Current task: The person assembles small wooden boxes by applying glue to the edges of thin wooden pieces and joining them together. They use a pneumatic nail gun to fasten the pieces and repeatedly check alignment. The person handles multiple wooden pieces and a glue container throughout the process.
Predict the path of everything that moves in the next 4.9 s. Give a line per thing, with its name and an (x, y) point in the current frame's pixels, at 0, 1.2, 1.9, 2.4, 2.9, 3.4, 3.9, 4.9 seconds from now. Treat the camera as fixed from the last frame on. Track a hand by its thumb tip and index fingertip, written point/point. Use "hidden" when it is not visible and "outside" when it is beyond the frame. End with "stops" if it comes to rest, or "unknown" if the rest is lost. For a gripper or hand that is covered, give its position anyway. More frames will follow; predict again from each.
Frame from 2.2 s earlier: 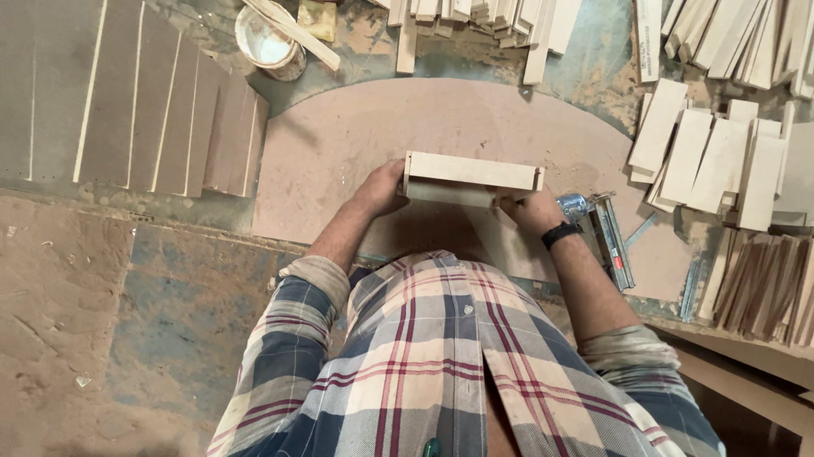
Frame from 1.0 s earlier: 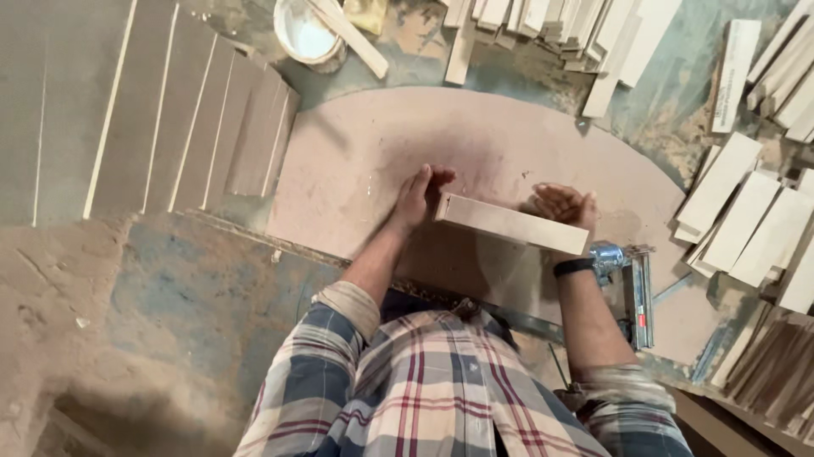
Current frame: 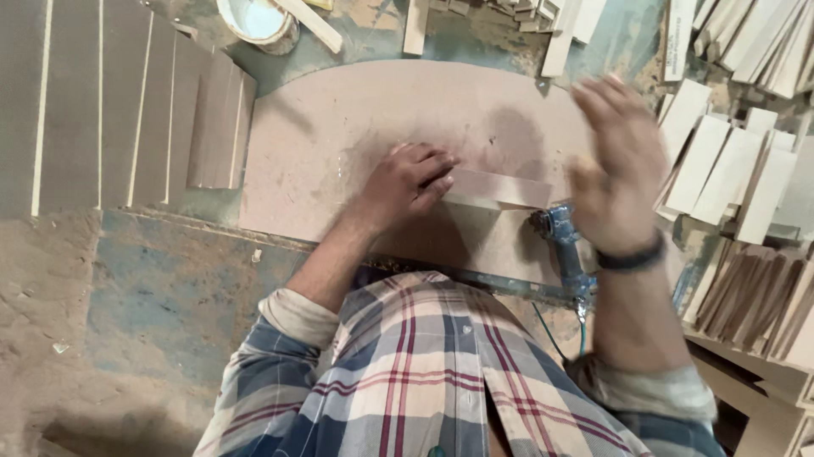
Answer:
small wooden box: (483, 194) (485, 194) (483, 197) (482, 195) (480, 179) (480, 178) (476, 186) (477, 189)
left hand: (447, 182)/(454, 154) (424, 121)/(448, 112) (401, 123)/(437, 119) (445, 196)/(441, 143) (446, 173)/(440, 141) (446, 167)/(447, 138) (411, 128)/(429, 112) (426, 158)/(435, 105)
right hand: (570, 155)/(572, 104) (559, 130)/(504, 122) (581, 147)/(534, 132) (529, 212)/(543, 185) (530, 207)/(543, 173) (530, 201)/(539, 169) (500, 212)/(508, 197) (498, 208)/(524, 166)

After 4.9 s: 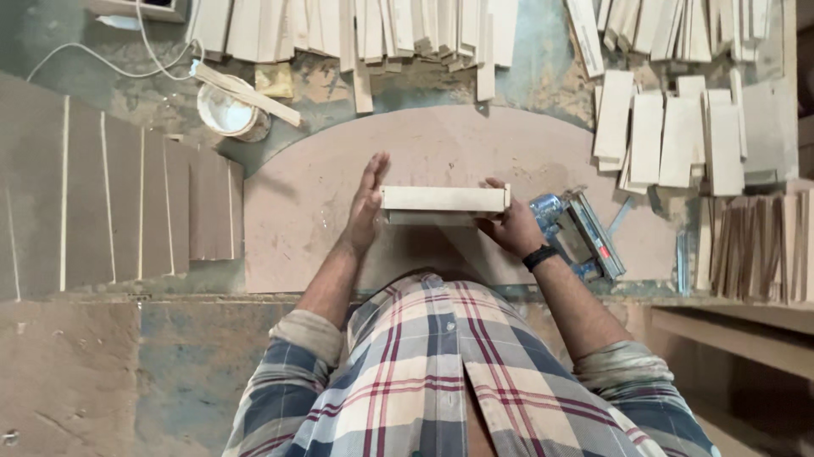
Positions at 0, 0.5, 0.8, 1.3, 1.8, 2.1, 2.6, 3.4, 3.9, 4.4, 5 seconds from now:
small wooden box: (443, 206) (436, 209) (426, 208) (432, 204) (440, 205) (441, 205) (442, 203) (449, 195) (461, 190) (455, 182) (446, 189)
left hand: (383, 187)/(385, 145) (393, 195)/(396, 187) (388, 195)/(390, 186) (393, 189)/(396, 182) (399, 187)/(401, 183) (402, 189)/(403, 185) (407, 188)/(407, 168) (388, 194)/(399, 202) (435, 223)/(435, 224) (454, 262)/(458, 229) (453, 253)/(454, 246)
right hand: (470, 220)/(483, 177) (479, 220)/(486, 195) (475, 224)/(480, 199) (478, 219)/(480, 201) (490, 222)/(494, 195) (488, 221)/(491, 203) (486, 218)/(489, 203) (498, 249)/(499, 228) (468, 228)/(478, 213) (469, 228)/(479, 211) (426, 168)/(445, 97)

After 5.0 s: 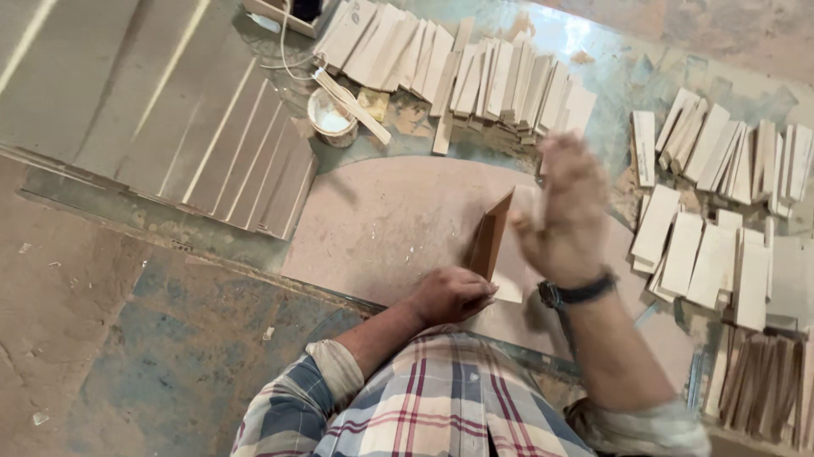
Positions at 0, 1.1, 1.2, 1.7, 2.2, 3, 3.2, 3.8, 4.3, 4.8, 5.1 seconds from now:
blue pneumatic nail gun: (601, 316) (601, 316) (601, 316) (601, 316) (601, 316) (601, 316) (601, 316) (581, 311) (553, 353) (569, 354) (553, 344)
left hand: (490, 301)/(492, 295) (483, 290)/(483, 288) (480, 295)/(486, 287) (475, 298)/(483, 285) (473, 295)/(481, 285) (470, 292)/(481, 284) (468, 292)/(480, 283) (465, 294)/(476, 285) (474, 295)/(478, 289) (477, 295)/(486, 288) (482, 295)/(487, 288)
right hand: (503, 213)/(543, 159) (513, 298)/(518, 283) (511, 300)/(514, 289) (505, 301)/(504, 291) (503, 300)/(505, 291) (520, 290)/(492, 253) (527, 293)/(509, 259) (549, 322)/(587, 290) (555, 336)/(548, 353) (585, 359)/(564, 382) (562, 340)/(552, 376)

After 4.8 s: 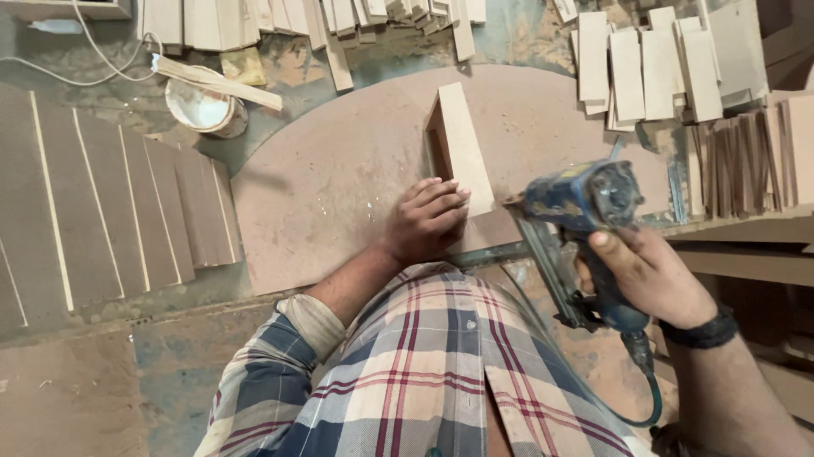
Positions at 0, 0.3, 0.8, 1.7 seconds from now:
blue pneumatic nail gun: (579, 237) (560, 235) stops
left hand: (460, 219)/(465, 208) (465, 216)/(466, 207) (481, 218)/(467, 208) (463, 221)/(465, 200)
right hand: (594, 232)/(580, 262) (564, 224)/(567, 262) (566, 223)/(566, 262) (561, 232)/(566, 270)

